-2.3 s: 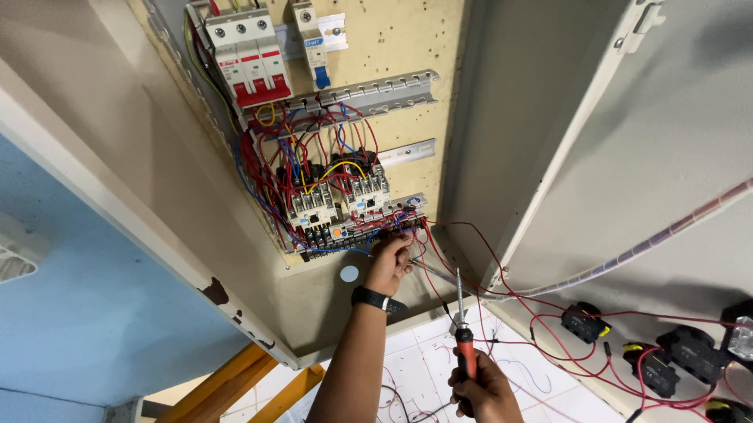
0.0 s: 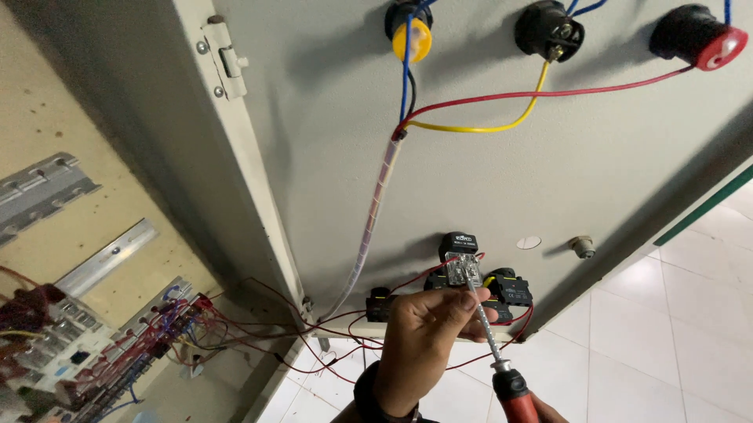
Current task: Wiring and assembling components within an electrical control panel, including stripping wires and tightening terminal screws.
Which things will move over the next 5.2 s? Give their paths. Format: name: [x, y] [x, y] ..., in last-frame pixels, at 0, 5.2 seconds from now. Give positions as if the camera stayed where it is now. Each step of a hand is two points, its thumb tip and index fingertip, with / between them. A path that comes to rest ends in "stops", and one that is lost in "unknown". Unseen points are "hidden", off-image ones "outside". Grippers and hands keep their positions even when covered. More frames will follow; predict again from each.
left hand: [472, 298]/[489, 294] [508, 352]/[500, 320]

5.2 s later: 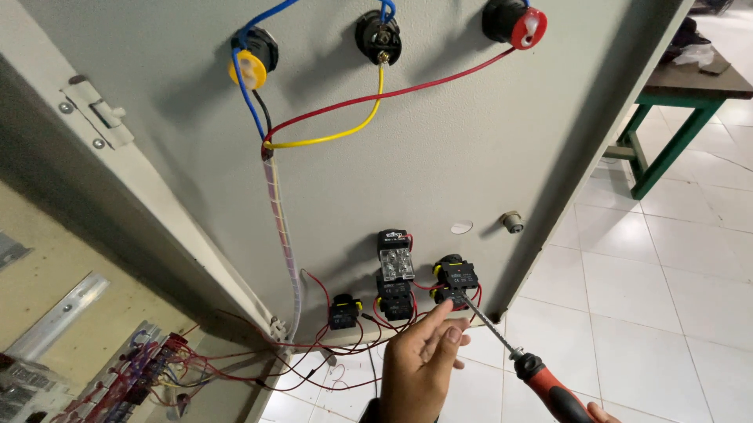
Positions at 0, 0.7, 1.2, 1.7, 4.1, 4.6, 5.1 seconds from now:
red and black screwdriver: hidden [494, 343] [497, 338] [496, 342] [512, 356] [506, 344] [513, 340]
left hand: [454, 331]/[450, 302] [442, 254]/[482, 254] [450, 255]/[478, 252] [426, 258]/[473, 259] [455, 279]/[472, 272] [451, 256]/[478, 259] [453, 258]/[477, 257]

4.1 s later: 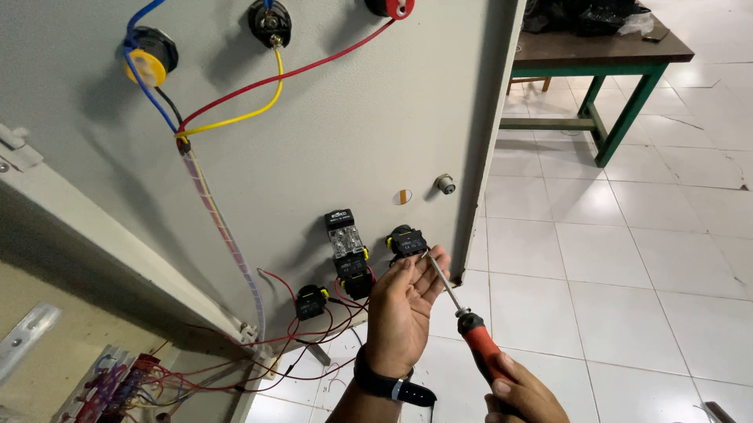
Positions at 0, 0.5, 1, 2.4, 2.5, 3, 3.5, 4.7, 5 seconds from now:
red and black screwdriver: [473, 329] [463, 317] [467, 313] [471, 328] [469, 327] [459, 310] [457, 309] [406, 358] [398, 337]
thin red wire: hidden hidden [367, 308] [361, 310] [363, 308] [390, 307] [330, 361] hidden hidden
left hand: [409, 262]/[425, 253] [403, 240]/[431, 240] [406, 242]/[430, 238] [438, 261]/[445, 256] [453, 266]/[457, 256] [444, 352]/[446, 353] [319, 404]/[324, 391] [347, 273]/[360, 261] [342, 260]/[358, 248]
right hand: [505, 412]/[505, 366] [484, 391]/[498, 370] [495, 367]/[478, 370] [499, 378]/[491, 377] [496, 385]/[485, 383] [482, 374]/[477, 351] [482, 373]/[479, 355] outside/[430, 408] [406, 399]/[443, 361]

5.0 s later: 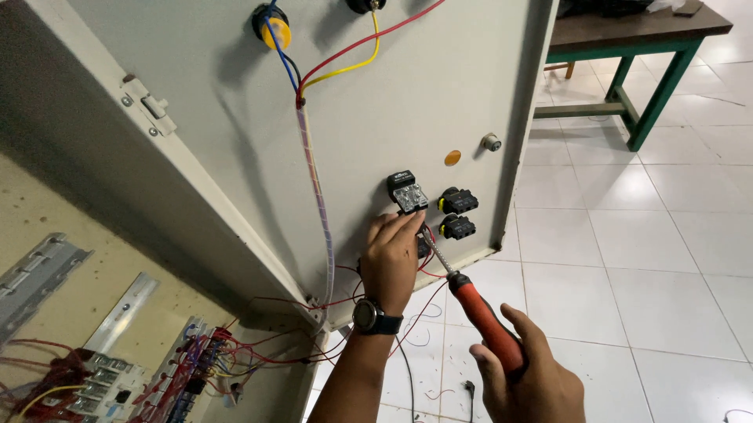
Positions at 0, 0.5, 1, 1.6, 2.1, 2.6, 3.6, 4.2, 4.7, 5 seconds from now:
red and black screwdriver: [465, 291] [457, 285] [459, 282] [476, 286] [485, 304] [504, 349] [455, 279] [441, 283] [436, 284] [444, 281]
thin red looped wire: [433, 273] [433, 273] [433, 273] [433, 273] [428, 260] [433, 274] [419, 278] [419, 278] [412, 273] [431, 313]
left hand: [406, 225]/[422, 212] [404, 221]/[419, 209] [402, 224]/[420, 208] [401, 225]/[420, 209] [403, 231]/[423, 206] [414, 237]/[415, 208] [418, 232]/[408, 214] [393, 227]/[405, 211] [394, 237]/[389, 232] [425, 300]/[429, 294]
right hand: [478, 346]/[510, 312] [474, 348]/[462, 327] [479, 339]/[478, 311] [499, 335]/[533, 326] [442, 240]/[439, 231] [457, 289]/[453, 270] [476, 316]/[517, 346] [489, 352]/[456, 342] [469, 339]/[447, 330] [470, 332]/[464, 302]

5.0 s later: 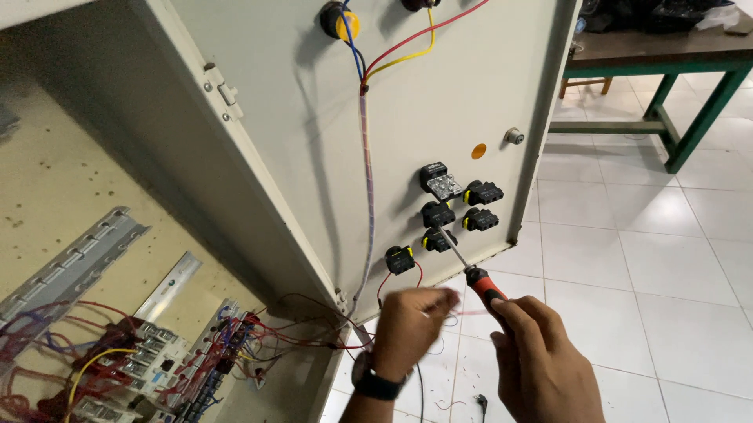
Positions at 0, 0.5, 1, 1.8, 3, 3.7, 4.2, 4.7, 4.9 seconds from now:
red and black screwdriver: [479, 281] [491, 292] [462, 323] [447, 318] [443, 314] [444, 319] [444, 330] [430, 328] [428, 322]
left hand: [457, 299]/[460, 294] [403, 278]/[412, 254] [404, 264]/[408, 250] [395, 263]/[405, 251] [399, 265]/[415, 265] [422, 273]/[440, 263] [392, 268]/[398, 256] stops
right hand: [503, 334]/[499, 303] [513, 336]/[522, 308] [484, 357]/[482, 337] [473, 357]/[452, 352] [479, 365]/[467, 363] [477, 366]/[463, 347] [466, 371]/[463, 346] [457, 362]/[459, 340] [456, 362]/[466, 328]

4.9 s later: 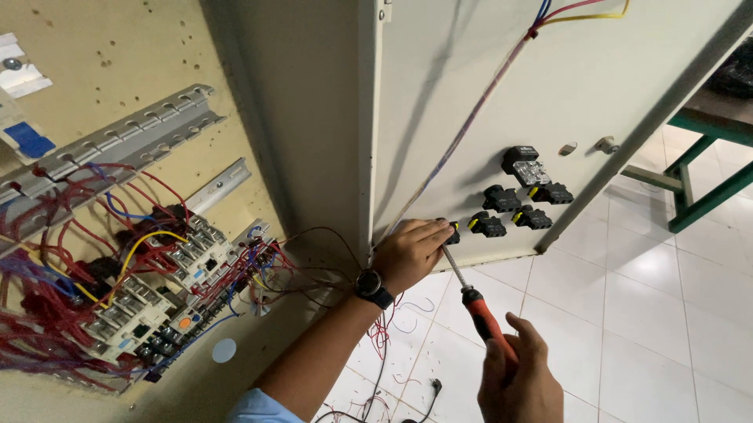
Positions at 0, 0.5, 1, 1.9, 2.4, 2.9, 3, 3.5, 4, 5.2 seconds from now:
red and black screwdriver: [474, 303] [470, 307] [476, 303] [483, 304] [430, 330] [403, 344] [407, 341] [413, 314] [364, 313] [158, 173]
thin red lead wire: hidden [400, 293] [399, 302] [394, 335] hidden hidden hidden hidden hidden hidden
left hand: [439, 240]/[454, 230] [434, 249]/[432, 233] [436, 247]/[430, 247] [449, 329]/[448, 291] [420, 302]/[419, 299] [366, 341]/[378, 329] [375, 336]/[390, 337] [362, 310]/[367, 303] [285, 281]/[280, 259] [50, 119]/[59, 70]
right hand: [496, 349]/[512, 319] [486, 355]/[508, 318] [475, 351]/[491, 324] [498, 352]/[497, 326] unknown

